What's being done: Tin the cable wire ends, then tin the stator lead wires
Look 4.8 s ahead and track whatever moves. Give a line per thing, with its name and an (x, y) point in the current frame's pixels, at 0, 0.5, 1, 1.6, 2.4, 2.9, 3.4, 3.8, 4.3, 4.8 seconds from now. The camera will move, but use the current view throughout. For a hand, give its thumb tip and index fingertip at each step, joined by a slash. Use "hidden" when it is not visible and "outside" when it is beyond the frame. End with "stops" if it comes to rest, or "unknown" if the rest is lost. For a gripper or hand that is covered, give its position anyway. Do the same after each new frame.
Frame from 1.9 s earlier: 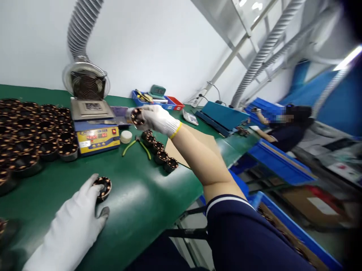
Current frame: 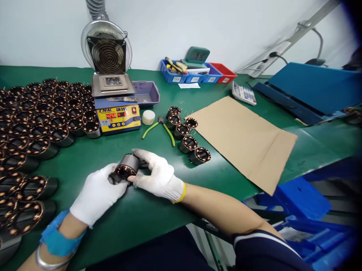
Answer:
copper-wound stator: (127, 168) (134, 159) (134, 160) (122, 57) (104, 59) (93, 58) (67, 170) (90, 112) (112, 61) (111, 63)
copper-wound stator: (37, 189) (37, 189) (37, 189) (37, 189) (37, 189) (37, 189) (37, 189) (54, 183) (72, 175) (106, 166)
left hand: (125, 177)/(125, 165) (107, 168)/(106, 164) (113, 171)/(107, 176) (125, 192)/(122, 180) (125, 189)/(119, 169) (111, 171)/(97, 150) (94, 166)/(85, 154) (95, 166)/(62, 143) (107, 176)/(104, 156) (106, 174)/(98, 155)
right hand: (128, 179)/(131, 150) (132, 171)/(136, 144) (131, 171)/(137, 144) (127, 61)/(129, 43) (114, 73)/(103, 50) (96, 72)/(97, 47) unknown

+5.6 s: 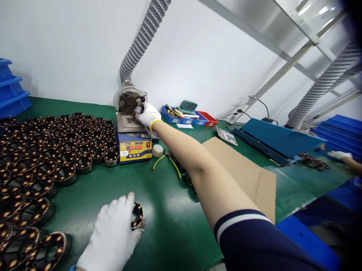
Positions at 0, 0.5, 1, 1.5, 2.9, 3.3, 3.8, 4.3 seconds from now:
copper-wound stator: (139, 111) (171, 125) (221, 181) (207, 172) (207, 172) (207, 172) hidden hidden
copper-wound stator: (135, 215) (126, 207) (131, 205) (131, 202) (144, 180) (153, 160) (135, 102) (131, 108)
left hand: (133, 217)/(132, 195) (133, 211)/(130, 191) (149, 212)/(139, 202) (147, 207)/(135, 183) unknown
right hand: (136, 113)/(139, 105) (171, 124)/(168, 119) (219, 181)/(215, 182) (148, 214)/(139, 185) (149, 190)/(154, 166) (154, 168)/(161, 147) (137, 109)/(134, 94) (137, 115)/(129, 102)

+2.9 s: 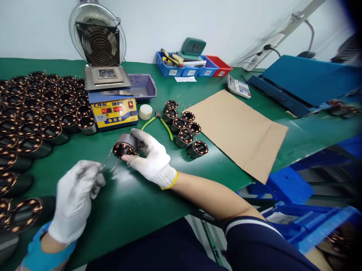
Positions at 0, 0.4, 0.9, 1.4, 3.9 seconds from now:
copper-wound stator: (125, 147) (125, 120) (80, 30) (78, 45) (97, 58)
right hand: (122, 157)/(131, 130) (125, 132)/(135, 104) (97, 49)/(84, 18) (102, 61)/(84, 40) (105, 66)/(109, 61)

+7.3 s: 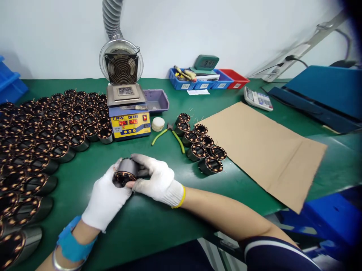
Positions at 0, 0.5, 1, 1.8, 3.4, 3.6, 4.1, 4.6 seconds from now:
copper-wound stator: (126, 172) (135, 155) (132, 84) (118, 73) (98, 158) (109, 87) (115, 83) (113, 81)
copper-wound stator: (35, 184) (35, 184) (35, 184) (35, 184) (35, 184) (47, 181) (74, 175) (112, 166)
left hand: (130, 181)/(124, 161) (99, 170)/(104, 170) (103, 172)/(110, 169) (132, 192)/(133, 186) (105, 172)/(88, 149) (88, 163)/(65, 150) (107, 171)/(99, 156) (108, 171)/(98, 157)
right hand: (127, 187)/(130, 156) (134, 167)/(141, 142) (132, 90)/(141, 76) (122, 83)/(124, 71) (94, 154)/(99, 147) (111, 95)/(115, 75) (115, 87)/(119, 73) (114, 85)/(117, 73)

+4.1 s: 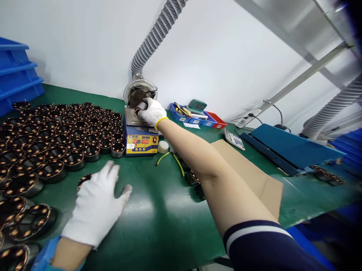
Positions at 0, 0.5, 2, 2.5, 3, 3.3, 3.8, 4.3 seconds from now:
copper-wound stator: (141, 108) (141, 106) (236, 172) (224, 193) stops
copper-wound stator: (87, 184) (123, 180) hidden (127, 186) (133, 194) (136, 188) (143, 179) (160, 128)
right hand: (139, 110)/(143, 100) (139, 109)/(142, 100) (236, 172)/(229, 171) (227, 181)/(227, 174) (147, 199)/(138, 179) (148, 200)/(150, 171) (152, 189)/(153, 166) (159, 132)/(164, 121)

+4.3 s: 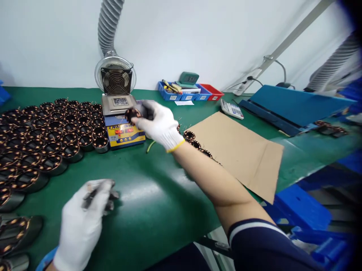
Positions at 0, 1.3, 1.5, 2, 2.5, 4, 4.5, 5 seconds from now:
copper-wound stator: (136, 114) (121, 80) (121, 76) (92, 175) (103, 180) (124, 82) (124, 96) (124, 95)
left hand: (108, 183)/(110, 183) (133, 199)/(133, 195) (130, 196)/(128, 187) (102, 183)/(84, 168) (113, 186)/(96, 162) (87, 171)/(66, 157) (89, 171)/(75, 160) (95, 170)/(84, 167)
right hand: (133, 119)/(139, 105) (117, 86)/(124, 81) (118, 81)/(127, 77) (79, 191)/(94, 161) (96, 175)/(100, 171) (120, 84)/(124, 81) (121, 100)/(127, 91) (122, 100)/(127, 90)

